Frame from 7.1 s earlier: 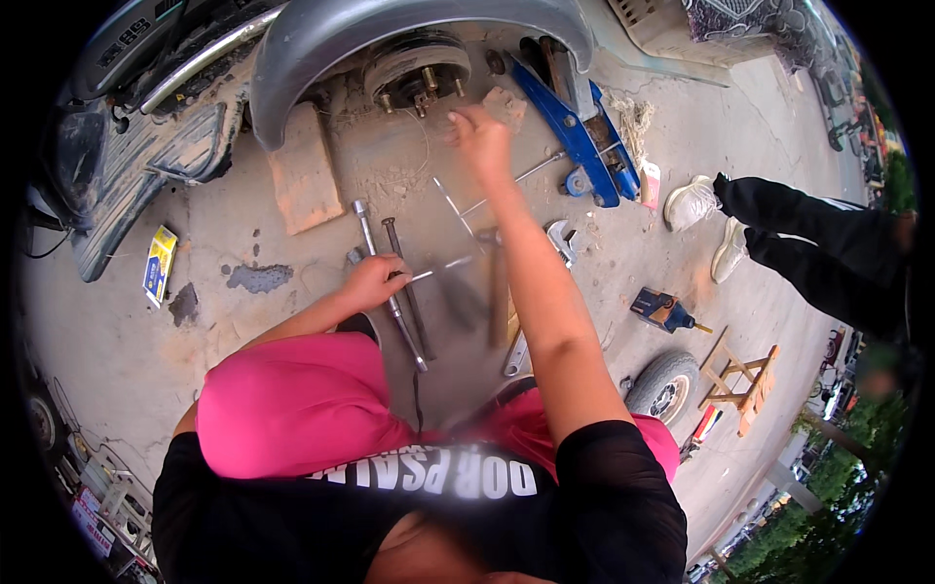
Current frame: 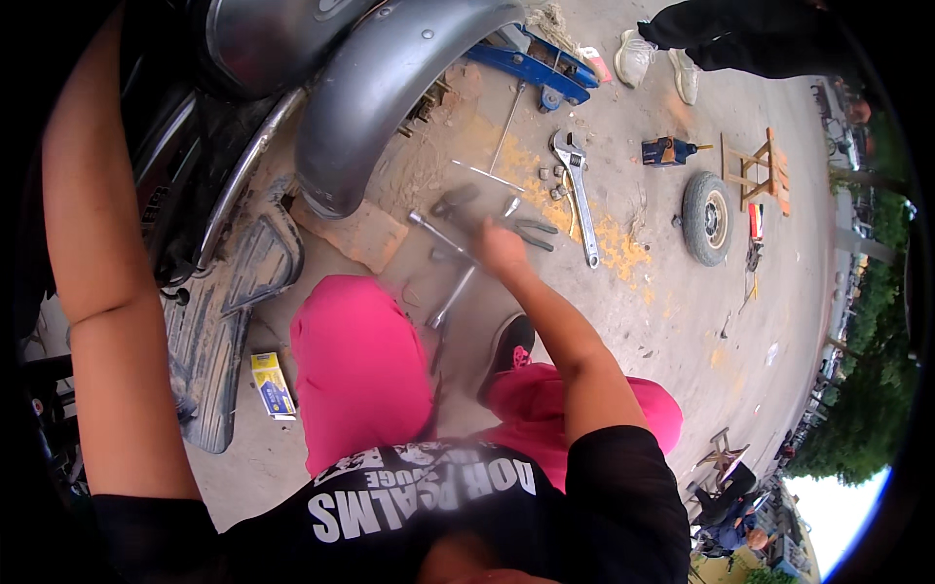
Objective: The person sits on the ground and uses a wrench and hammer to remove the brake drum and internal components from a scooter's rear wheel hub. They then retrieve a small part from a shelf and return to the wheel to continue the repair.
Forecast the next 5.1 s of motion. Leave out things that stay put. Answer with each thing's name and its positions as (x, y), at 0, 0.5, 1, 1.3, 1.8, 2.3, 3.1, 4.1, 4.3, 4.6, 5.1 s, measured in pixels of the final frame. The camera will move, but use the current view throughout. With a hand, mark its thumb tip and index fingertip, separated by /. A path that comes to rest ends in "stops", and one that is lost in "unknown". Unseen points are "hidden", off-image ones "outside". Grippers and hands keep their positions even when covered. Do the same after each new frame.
ball-peen hammer with wooden handle: (475, 222) (483, 228) (483, 228) (483, 228) (483, 228) (483, 228) (467, 196) (446, 181) (432, 174) stops
round metal brake drum with studs: (425, 96) (382, 97) (403, 94) (386, 99) (392, 98) (403, 96) (403, 96) (403, 99) (409, 96) stops
right hand: (480, 240)/(489, 227) (421, 78)/(426, 67) (410, 95)/(417, 64) (403, 93)/(411, 69) (403, 76)/(411, 65) (440, 99)/(443, 100) (469, 216)/(480, 213) (443, 162)/(427, 178) (424, 154)/(409, 172) (425, 153)/(409, 171) (437, 160)/(412, 179)

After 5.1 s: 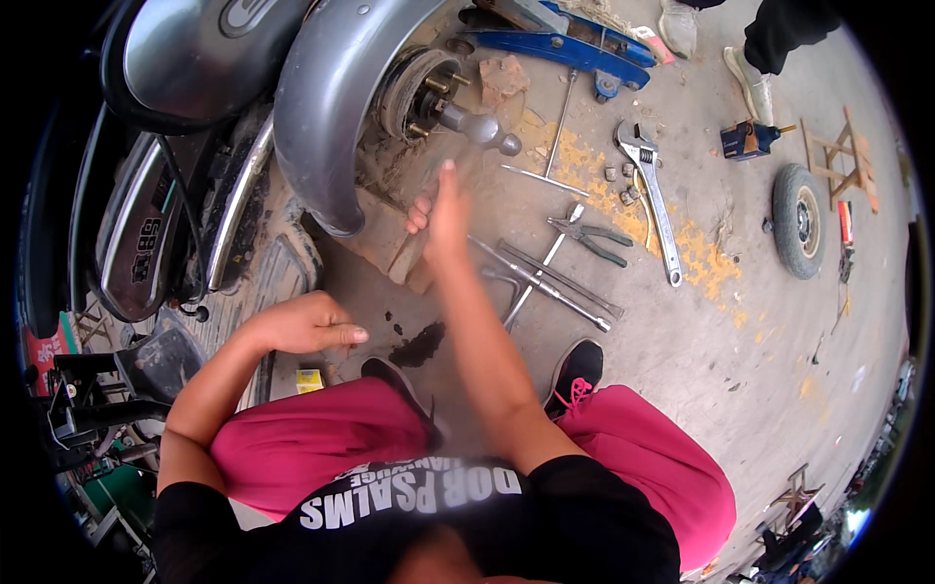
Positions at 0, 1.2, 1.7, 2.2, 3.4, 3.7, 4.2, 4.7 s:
ball-peen hammer with wooden handle: (454, 178) (463, 173) (471, 191) (571, 196) (487, 196) (445, 173) (459, 175) (494, 221)
left hand: (357, 338)/(339, 349) (370, 366)/(360, 369) (355, 362)/(352, 375) (352, 361)/(346, 370) (364, 332)/(347, 364) (383, 330)/(380, 341) (364, 365)/(355, 377) (433, 315)/(436, 320)
right hand: (469, 163)/(444, 186) (483, 148)/(446, 169) (485, 169)/(449, 189) (612, 192)/(563, 187) (504, 170)/(474, 190) (473, 152)/(443, 174) (477, 163)/(454, 188) (494, 216)/(511, 218)

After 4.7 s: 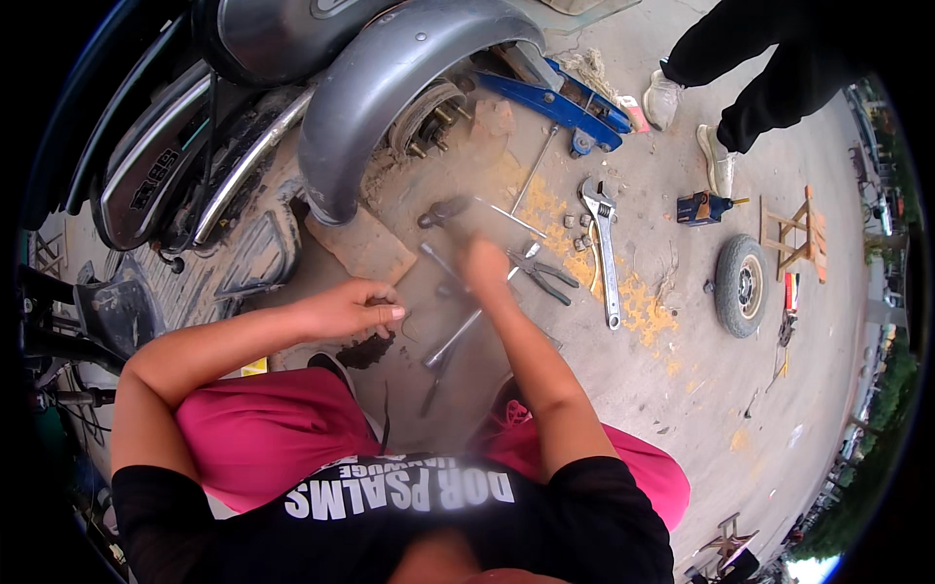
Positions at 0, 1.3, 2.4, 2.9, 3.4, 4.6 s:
ball-peen hammer with wooden handle: (465, 245) (491, 223) stops
left hand: (402, 312)/(400, 320) (423, 193)/(439, 197) (404, 189)/(417, 187) (400, 211)/(413, 212) (404, 226)/(416, 227) (407, 253)/(417, 254)
right hand: (462, 243)/(476, 249) (470, 150)/(458, 132) (442, 134)/(450, 130) (440, 128)/(446, 131) (439, 130)/(428, 146) (440, 152)/(446, 133)

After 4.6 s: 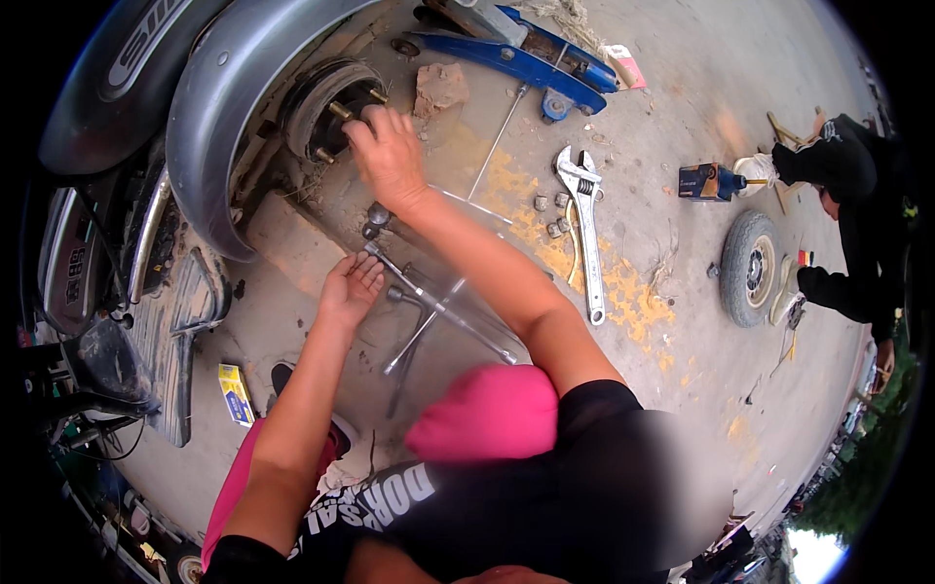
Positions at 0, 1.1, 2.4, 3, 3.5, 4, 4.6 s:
round metal brake drum with studs: (335, 109) (335, 109) (413, 229) (473, 314) (551, 359) (648, 375) (678, 391)
left hand: (351, 254)/(362, 255) (312, 209)/(332, 204) (372, 226)/(395, 208) (443, 307)/(444, 261) (504, 312)/(509, 287) (449, 302)/(453, 301) (437, 287)/(443, 288)
right hand: (356, 146)/(356, 124) (496, 174)/(501, 159) (445, 207)/(445, 168) (511, 296)/(504, 270) (579, 372)/(580, 333) (630, 380)/(649, 353) (688, 404)/(697, 388)

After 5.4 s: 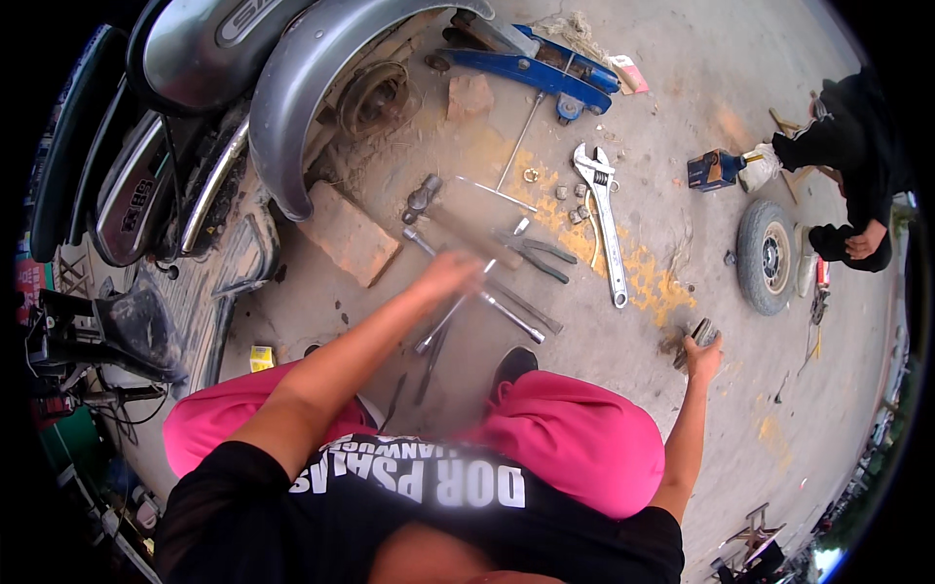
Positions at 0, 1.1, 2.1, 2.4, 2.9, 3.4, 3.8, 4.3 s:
round metal brake drum with studs: (697, 342) (683, 345) (655, 330) (667, 315) (674, 322) (660, 319) (630, 258) (630, 258)
left hand: (474, 264)/(479, 268) (385, 169)/(351, 133) (362, 178)/(353, 135) (383, 199)/(375, 194) (418, 228)/(419, 224) (393, 192)/(400, 190) (336, 132)/(359, 144) (339, 115)/(378, 123)
right hand: (680, 344)/(713, 327) (681, 343)/(710, 339) (676, 337)/(673, 328) (670, 329)/(669, 320) (676, 341)/(674, 335) (691, 319)/(697, 315) (433, 100)/(452, 106) (374, 79)/(374, 94)

